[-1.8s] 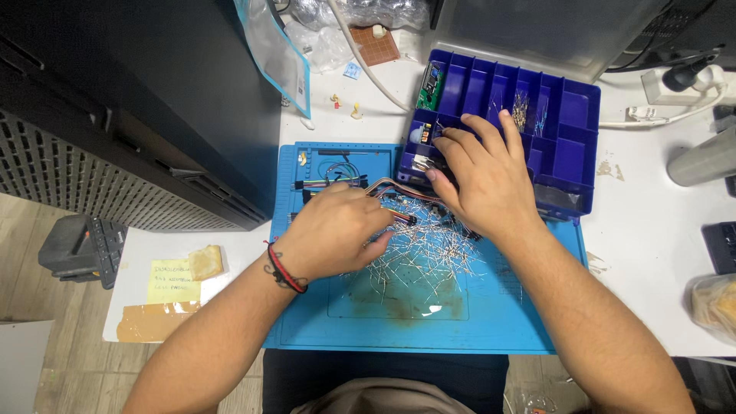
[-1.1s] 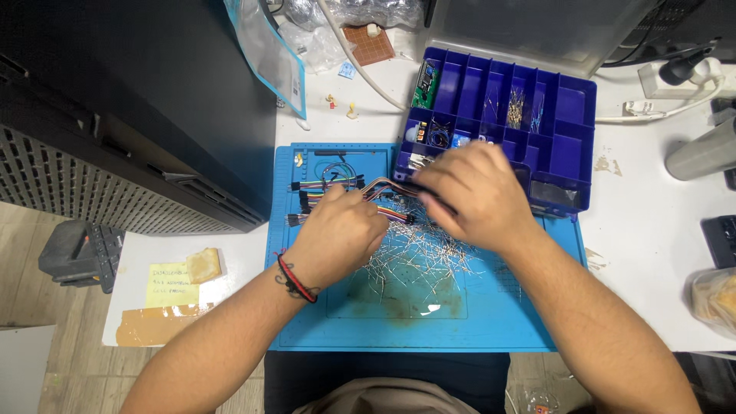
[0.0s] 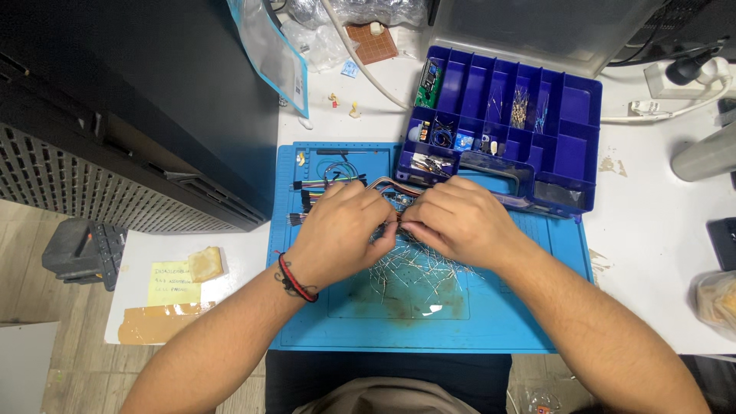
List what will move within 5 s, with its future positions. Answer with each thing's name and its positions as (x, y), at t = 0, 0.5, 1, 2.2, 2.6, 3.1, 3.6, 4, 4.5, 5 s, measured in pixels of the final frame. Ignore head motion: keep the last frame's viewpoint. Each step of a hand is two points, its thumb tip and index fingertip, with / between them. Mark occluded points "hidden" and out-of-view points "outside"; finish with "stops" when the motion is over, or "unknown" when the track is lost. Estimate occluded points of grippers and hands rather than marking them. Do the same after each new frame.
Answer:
tiny component with wire leads: hidden hidden hidden hidden hidden hidden (398, 227) (405, 213) stops
left hand: (391, 225)/(388, 222) (396, 221)/(398, 217) (401, 225)/(401, 217) (378, 195)/(378, 194) (382, 199)/(382, 195) (383, 200)/(384, 197) (385, 199)/(385, 198) (393, 208)/(398, 206) stops
right hand: (402, 224)/(410, 221) (409, 222)/(411, 219) (412, 222)/(411, 219) (409, 231)/(414, 216) (404, 236)/(416, 233) (410, 233)/(418, 232) (408, 227)/(412, 229) (414, 216)/(421, 211) (412, 211)/(412, 208) (413, 210)/(417, 212)

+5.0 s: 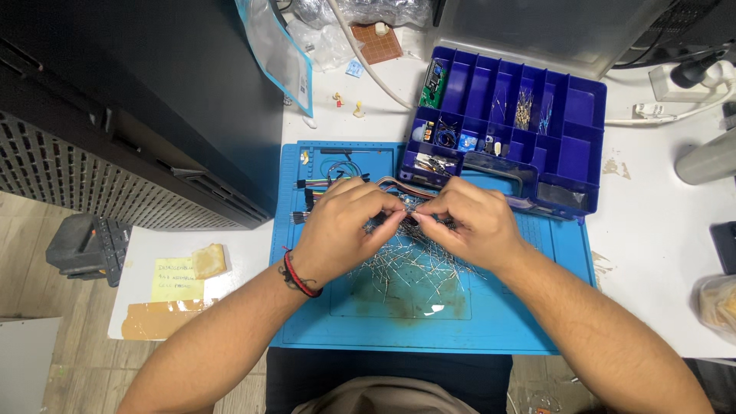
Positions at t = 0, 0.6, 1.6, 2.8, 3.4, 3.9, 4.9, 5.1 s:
left hand: (400, 211)/(402, 210) (403, 214)/(404, 209) (402, 217)/(400, 211) (401, 217)/(408, 210) (400, 216)/(406, 209) (401, 212)/(404, 186) (387, 214)/(393, 214) (381, 231)/(382, 227)
right hand: (416, 210)/(420, 212) (414, 215)/(416, 215) (410, 213)/(416, 213) (411, 210)/(410, 211) (413, 207)/(409, 207) (453, 184)/(447, 184) (512, 122)/(514, 104) (472, 159)/(470, 151)

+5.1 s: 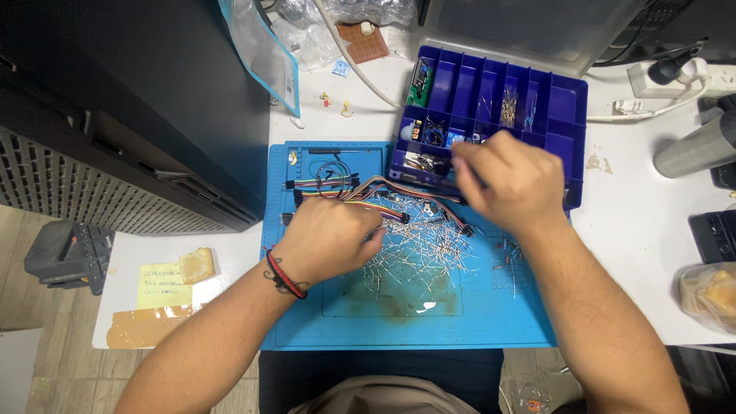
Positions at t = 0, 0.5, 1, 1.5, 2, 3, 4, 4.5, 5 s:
short rainbow jumper wire ribbon: (375, 209) (375, 209) (396, 213) (402, 216) (380, 210) (357, 194) (411, 212) (417, 223) (415, 244)
left hand: (372, 230)/(373, 226) (367, 227)/(371, 226) (378, 221)/(378, 223) (388, 212)/(392, 218) (360, 213)/(359, 190) (366, 184)/(366, 181) (400, 226)/(404, 191) (392, 219)/(408, 206) (402, 234)/(421, 218)
right hand: (461, 157)/(458, 149) (409, 211)/(411, 209) (414, 210)/(413, 208) (407, 224)/(416, 218) (412, 216)/(418, 214) (415, 222)/(402, 212) (405, 217)/(411, 199) (411, 223)/(408, 209) (405, 235)/(406, 236)

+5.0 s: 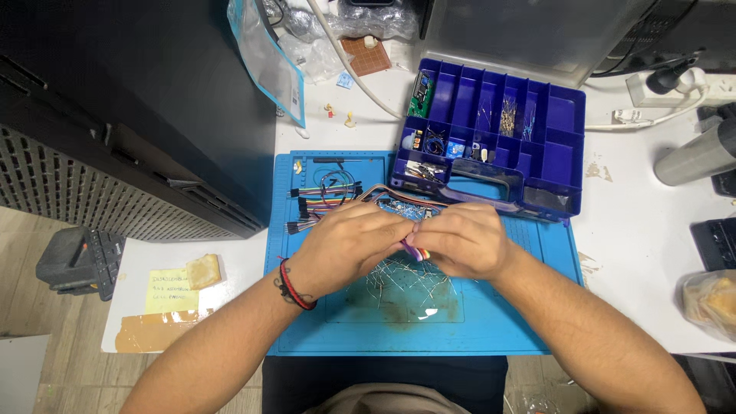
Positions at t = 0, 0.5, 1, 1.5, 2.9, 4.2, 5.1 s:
short rainbow jumper wire ribbon: (414, 250) (432, 220) (478, 97) hidden (468, 105) stops
left hand: (403, 241)/(421, 226) (399, 229)/(401, 198) (385, 210)/(381, 193) (384, 209)/(381, 200) (452, 371)/(478, 346) (435, 382)/(478, 358) (456, 362)/(495, 321)
right hand: (406, 242)/(407, 243) (428, 205)/(425, 205) (469, 95)/(470, 92) (472, 96)/(479, 104) outside outside outside

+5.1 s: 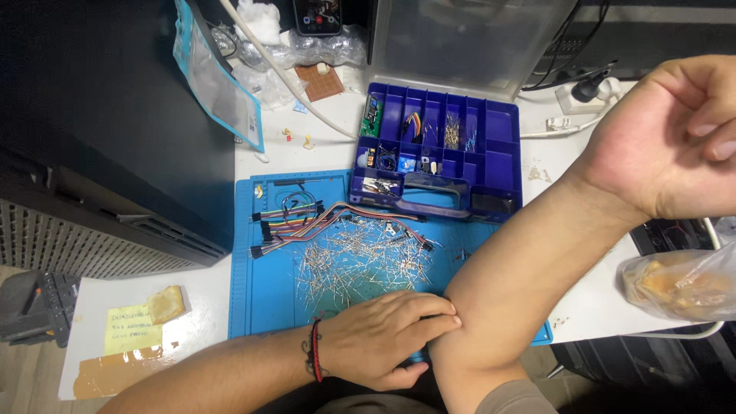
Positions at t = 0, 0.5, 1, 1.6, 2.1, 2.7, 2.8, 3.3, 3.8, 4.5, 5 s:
left hand: (423, 368)/(453, 323) (417, 376)/(406, 360) (409, 393)/(423, 348) (402, 317)/(368, 300) (376, 268)/(374, 260) (373, 265)/(383, 233) (371, 264)/(383, 230) (366, 261)/(385, 229) (376, 269)/(390, 253) (382, 266)/(385, 257) (384, 270)/(389, 257)

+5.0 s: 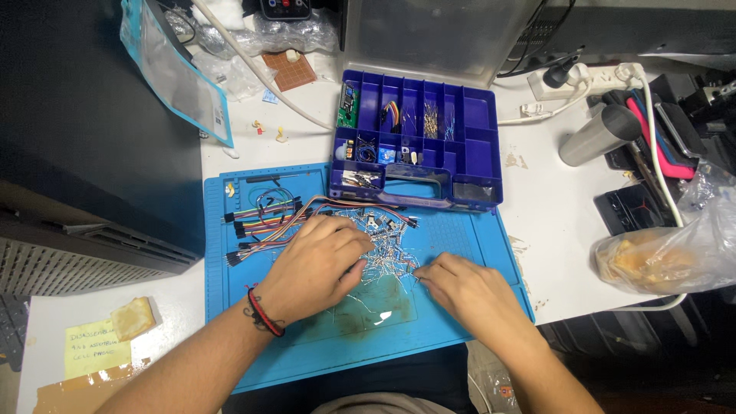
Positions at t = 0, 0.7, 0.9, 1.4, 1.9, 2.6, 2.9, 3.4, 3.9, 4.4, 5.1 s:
small dark component with wire leads: hidden (381, 235) (357, 229) (353, 222) (352, 226) (351, 224) (445, 149) (483, 115) hidden hidden hidden
left hand: (365, 264)/(370, 250) (372, 266)/(371, 235) (352, 239)/(353, 224) (347, 227)/(351, 222) (349, 232)/(348, 228) (347, 229)/(351, 221) (348, 229)/(351, 221) (345, 232)/(348, 220) (347, 241)/(349, 228) (265, 329)/(248, 294) (138, 344)/(65, 310)
right hand: (428, 285)/(421, 276) (396, 246)/(402, 245) (367, 229)/(369, 226) (361, 224)/(353, 217) (357, 223)/(350, 223) (357, 221)/(354, 219) (449, 141)/(448, 145) (492, 115)/(486, 106) (474, 127)/(480, 137) (414, 181)/(417, 191) (409, 184)/(414, 194)

